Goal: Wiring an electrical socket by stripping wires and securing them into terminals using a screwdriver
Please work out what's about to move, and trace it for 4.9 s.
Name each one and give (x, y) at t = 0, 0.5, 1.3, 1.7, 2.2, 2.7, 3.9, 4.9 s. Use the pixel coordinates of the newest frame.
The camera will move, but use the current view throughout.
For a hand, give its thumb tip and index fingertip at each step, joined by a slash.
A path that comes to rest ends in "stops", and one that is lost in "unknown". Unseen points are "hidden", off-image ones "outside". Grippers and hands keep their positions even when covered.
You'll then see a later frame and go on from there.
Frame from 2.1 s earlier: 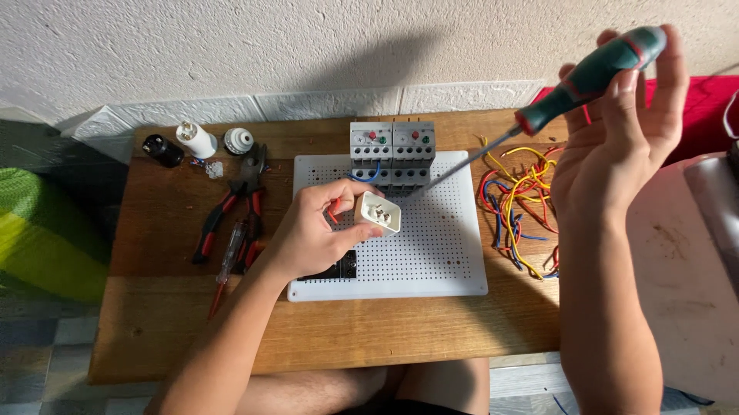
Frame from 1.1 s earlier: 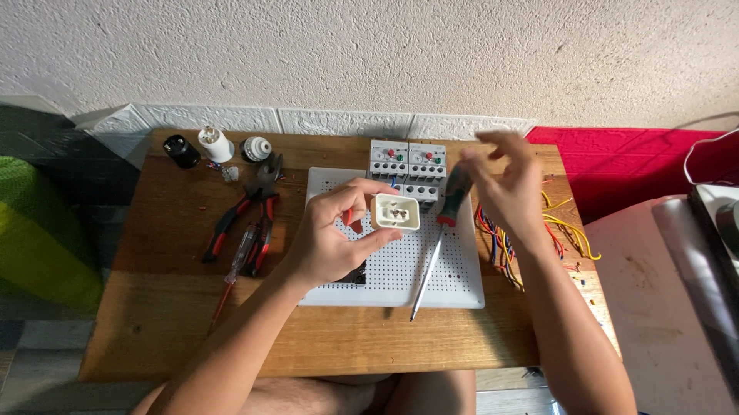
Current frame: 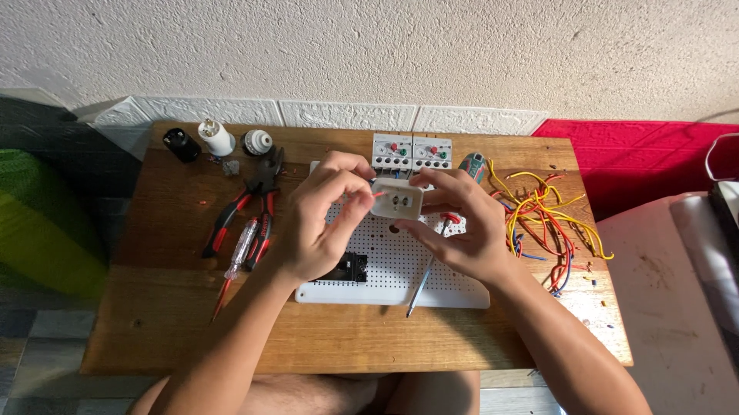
white electrical socket: (397, 199) (397, 198) (395, 219) (392, 222) (392, 220) (398, 198) stops
short red wire: (375, 195) (378, 196) (381, 208) (378, 207) (379, 204) (377, 196) (356, 194) (360, 195)
left hand: (369, 197)/(365, 209) (376, 197)/(377, 203) (379, 211)/(377, 219) (373, 207)/(374, 221) (373, 207)/(375, 223) (372, 196)/(372, 202) (386, 200)/(376, 207) (360, 202)/(371, 215)
right hand: (402, 225)/(418, 167) (403, 221)/(413, 174) (391, 241)/(389, 199) (388, 242)/(387, 201) (388, 236)/(386, 193) (399, 223)/(420, 164) (404, 219)/(419, 169) (406, 221)/(417, 161)

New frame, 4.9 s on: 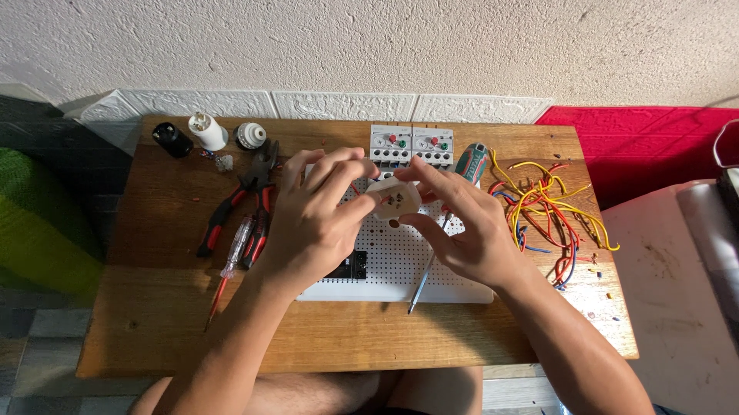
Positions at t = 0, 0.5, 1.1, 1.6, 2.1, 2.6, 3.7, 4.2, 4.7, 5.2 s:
green and red screwdriver: (448, 217) (448, 217) (448, 217) (448, 217) (448, 217) (447, 222) (494, 198) (538, 189) (528, 184) (525, 185)
white electrical socket: (395, 199) (394, 210) (393, 212) (397, 206) (394, 200) (377, 194) (390, 221) (388, 244) stops
short red wire: (356, 190) (380, 198) (365, 201) (364, 164) (381, 183) (365, 176) (368, 180) hidden hidden hidden
left hand: (356, 197)/(367, 211) (381, 201)/(383, 209) (382, 204)/(366, 195) (383, 203)/(383, 204) (389, 216)/(381, 184) (375, 209)/(364, 177) (385, 234)/(393, 208) (384, 259)/(394, 236) (380, 257)/(392, 233) (380, 260)/(391, 241)
right hand: (403, 216)/(414, 155) (402, 225)/(411, 157) (400, 231)/(410, 174) (405, 225)/(423, 166) (405, 218)/(431, 157) (461, 160)/(467, 137) (548, 138)/(545, 103) (650, 170)/(670, 117) (626, 155)/(638, 108) (624, 155)/(639, 108)

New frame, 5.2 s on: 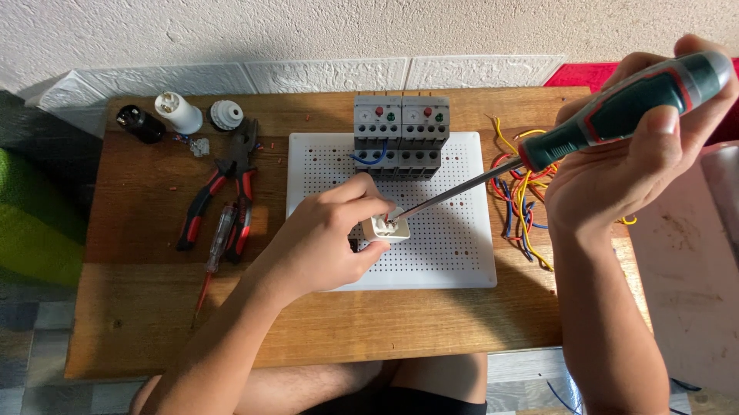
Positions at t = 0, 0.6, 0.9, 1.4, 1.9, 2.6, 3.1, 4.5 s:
green and red screwdriver: (539, 152) (527, 143) (527, 147) (528, 148) (520, 146) (520, 157) (517, 154) (511, 149)
right hand: (663, 110)/(683, 51) (623, 84)/(662, 34) (678, 100)/(699, 18) (631, 98)/(712, 15) (654, 100)/(717, 14) (655, 111)/(728, 24) (663, 111)/(713, 15) (662, 91)/(708, 15)

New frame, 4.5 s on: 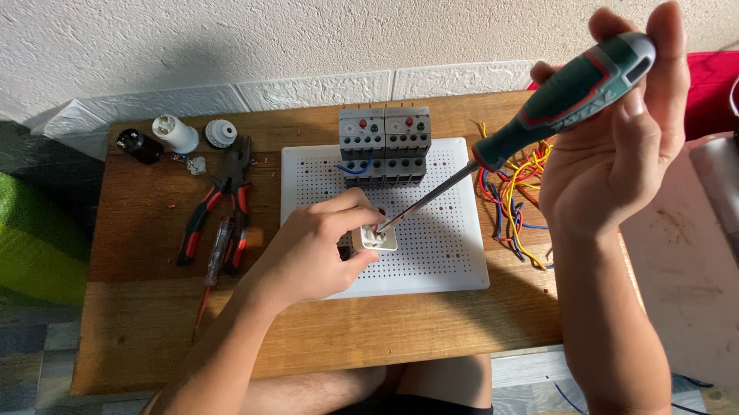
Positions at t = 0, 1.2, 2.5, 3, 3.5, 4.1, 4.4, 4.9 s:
right hand: (625, 90)/(666, 16) (616, 91)/(629, 20) (603, 106)/(649, 23) (600, 99)/(645, 31) (619, 99)/(646, 20) (618, 98)/(648, 16) (609, 97)/(655, 16) (609, 95)/(654, 13)

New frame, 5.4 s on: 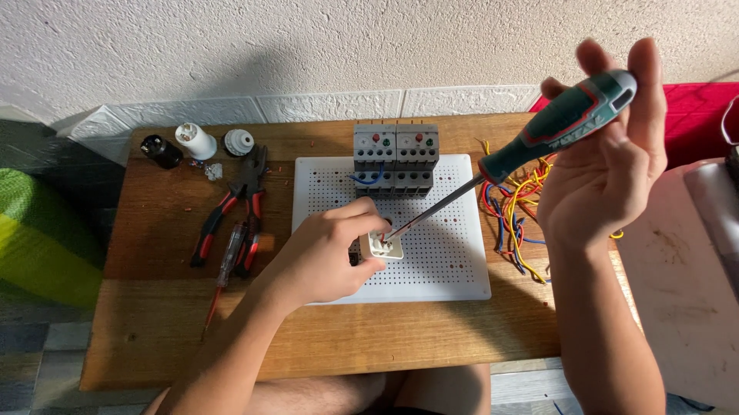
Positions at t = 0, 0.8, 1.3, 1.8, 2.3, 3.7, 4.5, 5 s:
right hand: (613, 137)/(644, 50) (603, 135)/(639, 54) (585, 144)/(640, 64) (589, 122)/(641, 55) (612, 136)/(633, 55) (594, 121)/(639, 54) (606, 124)/(636, 52) (597, 126)/(639, 64)

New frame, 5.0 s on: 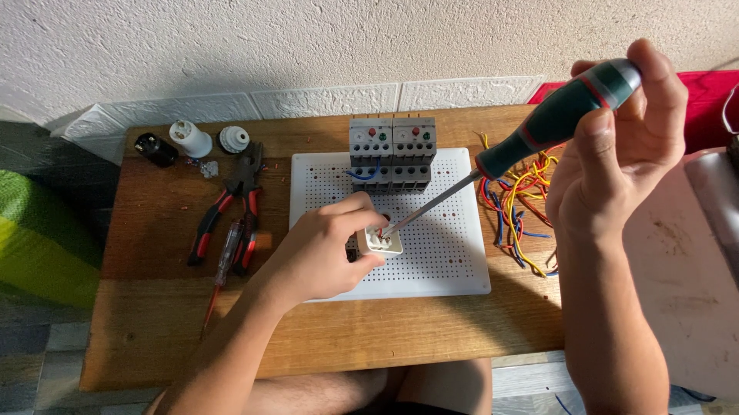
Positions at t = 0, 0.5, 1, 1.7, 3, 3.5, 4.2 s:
right hand: (596, 116)/(639, 51) (597, 112)/(623, 44) (597, 107)/(637, 46) (595, 104)/(631, 38) (579, 103)/(625, 42) (563, 102)/(626, 35) (575, 106)/(637, 36)

